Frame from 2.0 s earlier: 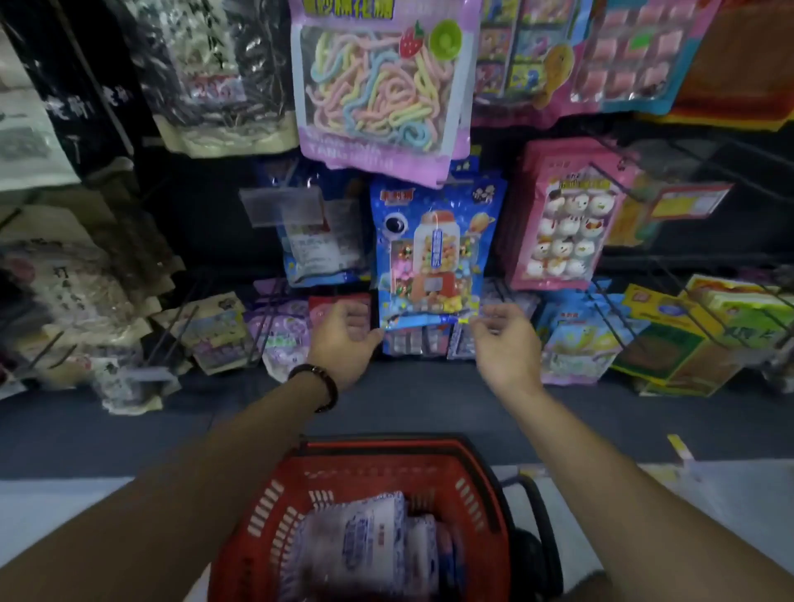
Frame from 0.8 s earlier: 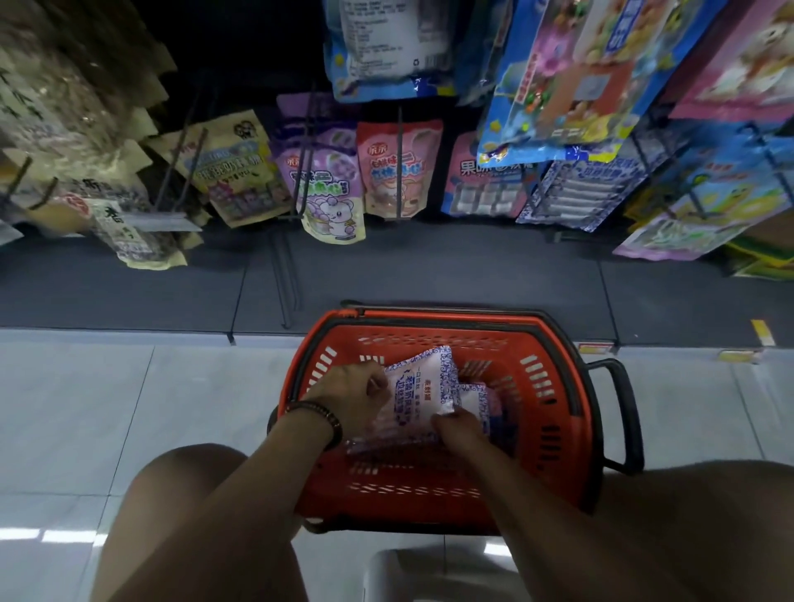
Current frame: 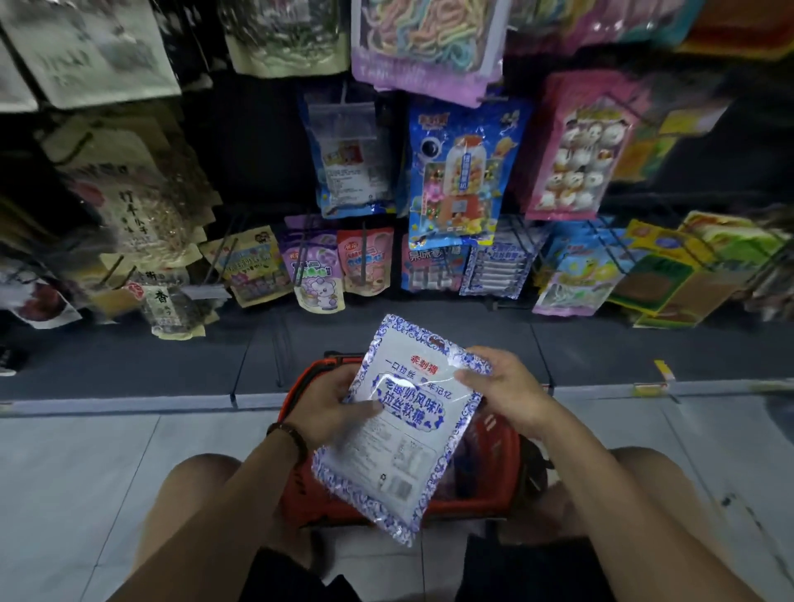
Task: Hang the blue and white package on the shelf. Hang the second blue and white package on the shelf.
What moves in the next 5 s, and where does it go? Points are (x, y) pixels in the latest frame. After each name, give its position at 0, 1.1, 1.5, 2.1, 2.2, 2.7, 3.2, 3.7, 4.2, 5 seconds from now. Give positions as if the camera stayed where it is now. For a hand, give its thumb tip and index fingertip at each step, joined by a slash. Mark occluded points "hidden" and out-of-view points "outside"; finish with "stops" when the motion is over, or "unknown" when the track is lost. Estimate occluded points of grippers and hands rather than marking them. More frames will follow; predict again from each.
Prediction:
blue and white candy package: (402, 426) (420, 346) (446, 360) (516, 313) (518, 312) (527, 311) (520, 311) (512, 279) (499, 274) (509, 275)
left hand: (377, 405)/(379, 375) (420, 353)/(418, 344) (421, 329)/(428, 316) (488, 318)/(488, 307) (503, 314)/(507, 307) (511, 288)/(509, 301) (507, 282)/(495, 298) (497, 255)/(495, 268) (484, 268)/(480, 281) (370, 418)/(369, 420)
right hand: (453, 370)/(449, 358) (445, 361)/(424, 359) (503, 308)/(496, 314) (561, 308)/(560, 310) (566, 309)/(565, 308) (566, 283)/(566, 294) (560, 277)/(565, 284) (530, 288)/(538, 273) (513, 305)/(510, 303) (414, 448)/(420, 445)

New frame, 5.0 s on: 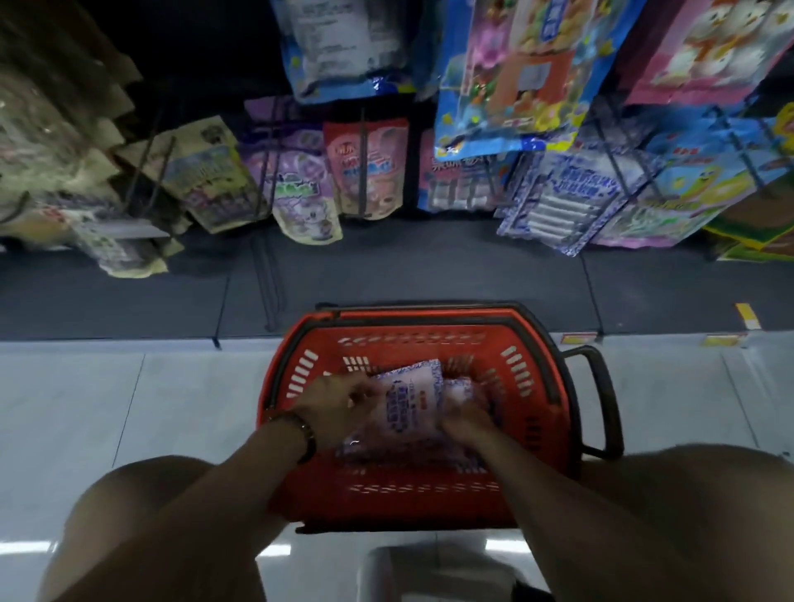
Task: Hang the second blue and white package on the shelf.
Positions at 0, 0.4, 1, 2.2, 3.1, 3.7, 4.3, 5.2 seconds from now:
blue and white candy package: (395, 413) (388, 404) (402, 386) (469, 295) (499, 270) (577, 252) (585, 252) (581, 262)
left hand: (378, 403)/(377, 401) (373, 388)/(370, 389) (363, 411)/(357, 363) (547, 462)/(481, 324) (502, 281)/(483, 220) (595, 258)/(605, 244) (596, 220)/(599, 226) (592, 200)/(542, 223)
right hand: (434, 418)/(439, 408) (413, 423)/(413, 427) (454, 407)/(440, 391) (519, 350)/(520, 322) (618, 260)/(639, 231) (655, 256)/(666, 237) (673, 217)/(697, 206) (663, 218)/(699, 202)

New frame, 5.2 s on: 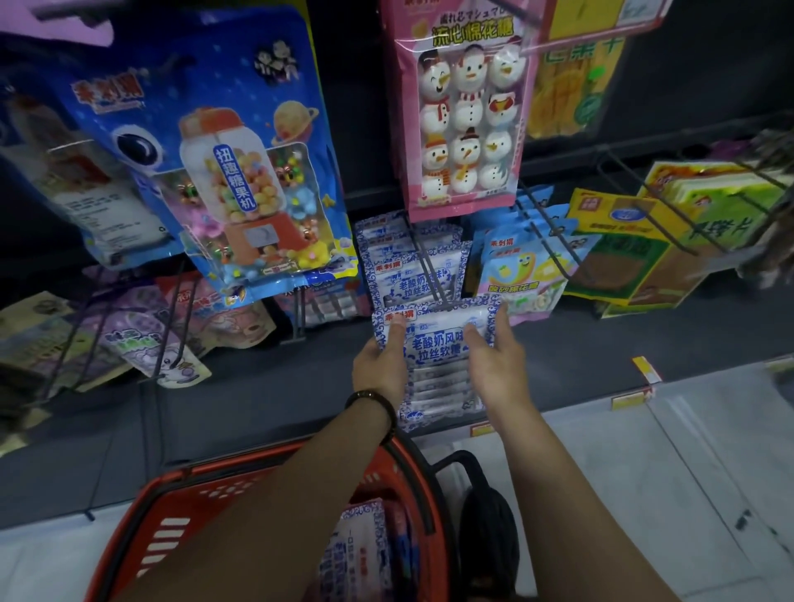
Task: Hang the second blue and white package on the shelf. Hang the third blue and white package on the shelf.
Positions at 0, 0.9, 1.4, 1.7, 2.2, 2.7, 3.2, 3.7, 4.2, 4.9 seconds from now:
blue and white candy package: (437, 361) (427, 310) (424, 302) stops
blue and white candy package: (355, 554) (355, 554) (355, 554) (325, 572) (339, 573) (321, 544) (261, 551) (238, 513) (186, 501) (328, 429)
left hand: (397, 315)/(378, 336) (380, 276)/(369, 314) (281, 515)/(282, 511) (199, 575)/(201, 575) (230, 566)/(243, 549) (207, 588)/(213, 546) outside/(115, 576) outside outside (183, 495)/(173, 415)
right hand: (470, 319)/(505, 295) (408, 348)/(409, 350) (324, 484)/(331, 488) (337, 537)/(352, 545) (351, 580)/(369, 583) (303, 559)/(298, 546) (186, 540)/(216, 527) outside/(168, 575) outside (367, 412)/(400, 462)

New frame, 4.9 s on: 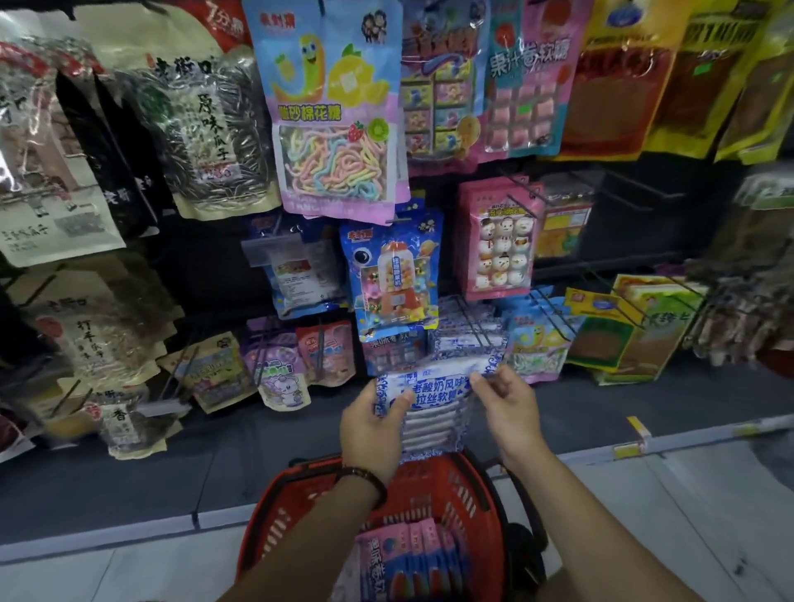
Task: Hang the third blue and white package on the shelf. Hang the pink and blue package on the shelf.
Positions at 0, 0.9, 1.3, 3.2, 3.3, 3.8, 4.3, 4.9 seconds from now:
blue and white candy package: (432, 405) (476, 404) (478, 398) (469, 364) stops
pink and blue candy package: (378, 565) (378, 565) (378, 565) (386, 586) (380, 594) (378, 589) (394, 539) (378, 434)
left hand: (410, 385)/(382, 369) (462, 368)/(437, 371) (463, 358)/(450, 373) (343, 520)/(350, 520) (338, 529)/(346, 530) (344, 510)/(346, 518) (336, 538)/(329, 482) (317, 439)/(319, 429)
right hand: (469, 374)/(485, 397) (515, 355)/(517, 363) (514, 345)/(509, 365) (391, 562)/(394, 568) (388, 548)/(401, 587) (379, 569)/(390, 579) (385, 511)/(380, 512) (384, 416)/(390, 410)

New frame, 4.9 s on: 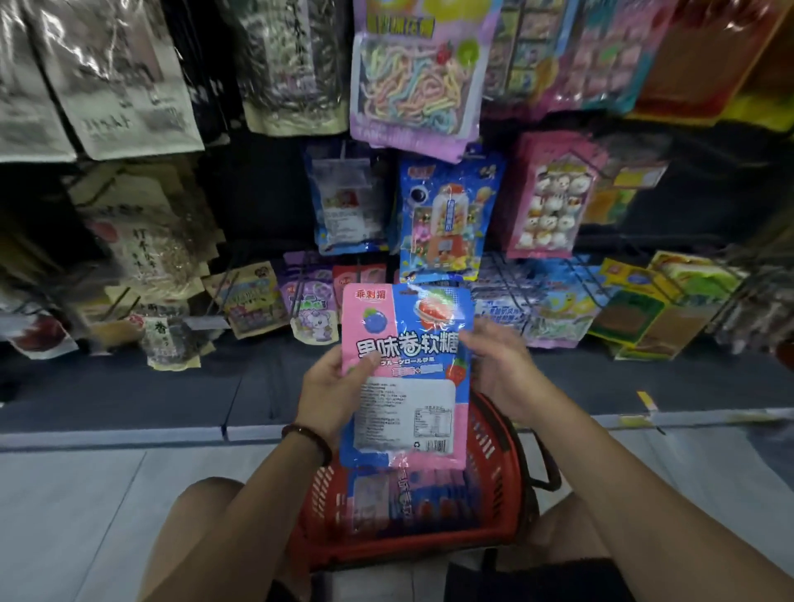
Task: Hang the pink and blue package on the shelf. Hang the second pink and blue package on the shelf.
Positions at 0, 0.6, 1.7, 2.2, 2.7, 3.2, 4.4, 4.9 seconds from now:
pink and blue candy package: (407, 375) (427, 339) (446, 329) (434, 342) (432, 331) (430, 311) stops
left hand: (375, 359)/(377, 351) (443, 381)/(416, 331) (420, 329)/(428, 323) (413, 328)/(422, 334) (410, 309)/(413, 310) (409, 295)/(407, 299) (381, 445)/(378, 440) (379, 438)/(374, 439)
right hand: (448, 342)/(445, 342) (434, 340)/(439, 326) (482, 324)/(476, 320) (464, 322)/(460, 325) (458, 303)/(459, 314) (447, 318)/(451, 311) (419, 497)/(425, 500) (407, 499)/(409, 504)

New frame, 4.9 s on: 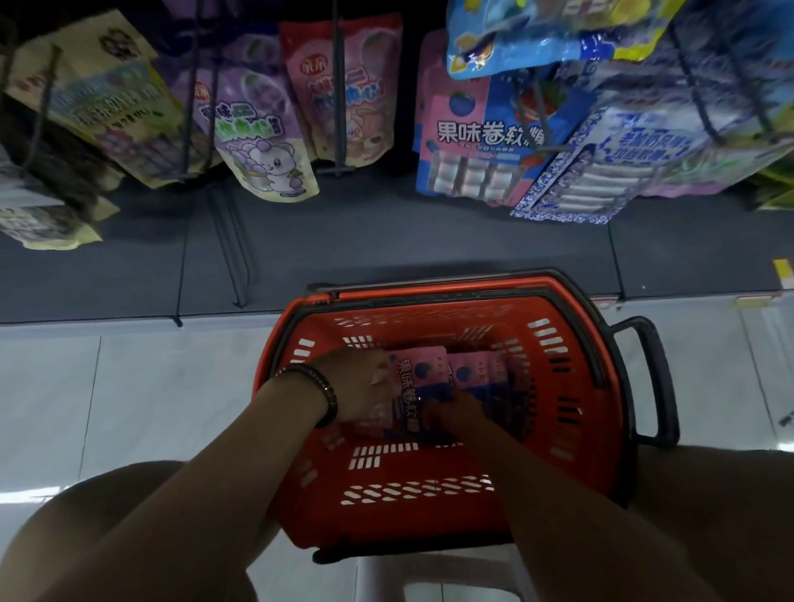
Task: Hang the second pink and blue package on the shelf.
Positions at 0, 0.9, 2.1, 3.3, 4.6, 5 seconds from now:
pink and blue candy package: (399, 395) (452, 477) (573, 465) (535, 206) (502, 159) (502, 159)
left hand: (397, 382)/(390, 371) (405, 440)/(406, 412) (505, 462)/(500, 419) (476, 178)/(490, 174) (458, 191)/(448, 212) (427, 370)/(429, 369)
right hand: (433, 409)/(435, 414) (519, 448)/(521, 415) (727, 438)/outside (604, 161)/(573, 175) (502, 276)/(500, 285) (483, 381)/(486, 380)

